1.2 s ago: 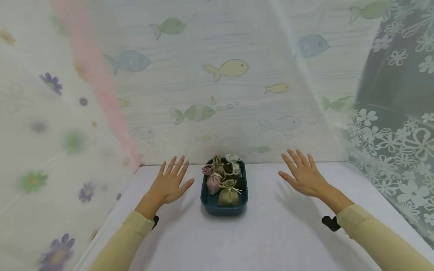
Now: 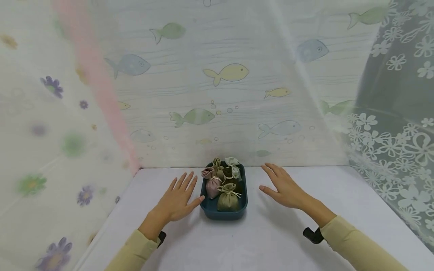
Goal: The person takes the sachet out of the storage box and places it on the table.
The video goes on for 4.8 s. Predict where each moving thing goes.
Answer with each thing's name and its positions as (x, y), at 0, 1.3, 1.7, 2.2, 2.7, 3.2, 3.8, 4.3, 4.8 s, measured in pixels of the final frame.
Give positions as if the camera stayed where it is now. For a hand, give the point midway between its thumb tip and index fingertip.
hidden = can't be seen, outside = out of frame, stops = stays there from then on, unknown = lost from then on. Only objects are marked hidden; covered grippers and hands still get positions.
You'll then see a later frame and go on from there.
khaki green drawstring sachet: (228, 199) (228, 199) (228, 199) (228, 201) (228, 201) (230, 193) (240, 183) (253, 178) (263, 175)
left hand: (198, 186) (207, 196) (207, 198) unknown
right hand: (259, 176) (233, 186) (228, 188) (225, 193) (224, 193) (228, 187) (238, 176) (251, 170) (262, 168)

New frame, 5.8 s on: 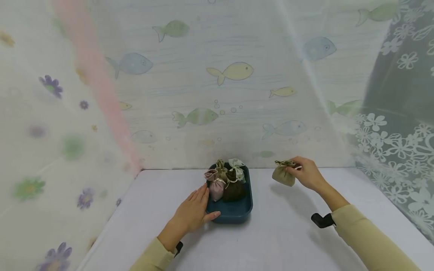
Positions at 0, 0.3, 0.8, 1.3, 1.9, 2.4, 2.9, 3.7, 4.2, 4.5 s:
right hand: (283, 167) (284, 166) (286, 165) (287, 170) (290, 172) (294, 178) (288, 181) (264, 187) (251, 180) (244, 179)

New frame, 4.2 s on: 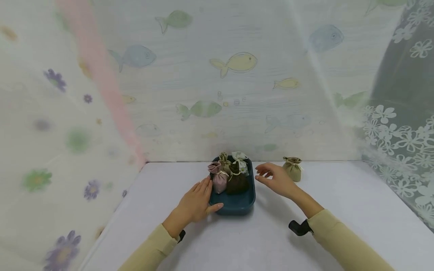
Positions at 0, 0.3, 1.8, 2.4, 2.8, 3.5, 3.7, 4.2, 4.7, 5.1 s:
dark brown drawstring sachet: (237, 181) (237, 181) (237, 182) (237, 180) (237, 173) (245, 171) (250, 170) (259, 169) (266, 168) (270, 165)
right hand: (254, 173) (247, 172) (234, 174) (235, 169) (237, 165) (245, 164) (250, 163) (258, 162) (268, 160) (272, 159)

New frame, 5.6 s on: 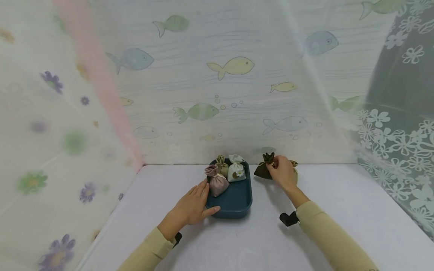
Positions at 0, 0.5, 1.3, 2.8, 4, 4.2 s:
right hand: (268, 163) (266, 168) (269, 166) (238, 172) (217, 174) (216, 174)

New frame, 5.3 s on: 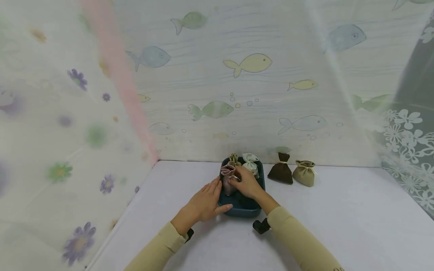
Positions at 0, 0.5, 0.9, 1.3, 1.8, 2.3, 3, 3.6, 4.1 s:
pink drawstring sachet: (229, 182) (230, 182) (229, 180) (232, 176) (243, 174) (262, 177) (286, 176) (303, 182) (306, 185)
right hand: (227, 176) (229, 176) (230, 174) (233, 171) (244, 167) (262, 171) (288, 170) (305, 177) (307, 180)

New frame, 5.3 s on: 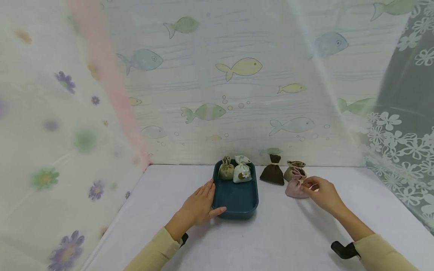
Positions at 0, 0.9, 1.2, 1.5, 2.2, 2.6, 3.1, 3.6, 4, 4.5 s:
right hand: (300, 186) (272, 178) (261, 176) (253, 174) (243, 165) (243, 165) (239, 165) (239, 166) (238, 171) (239, 168)

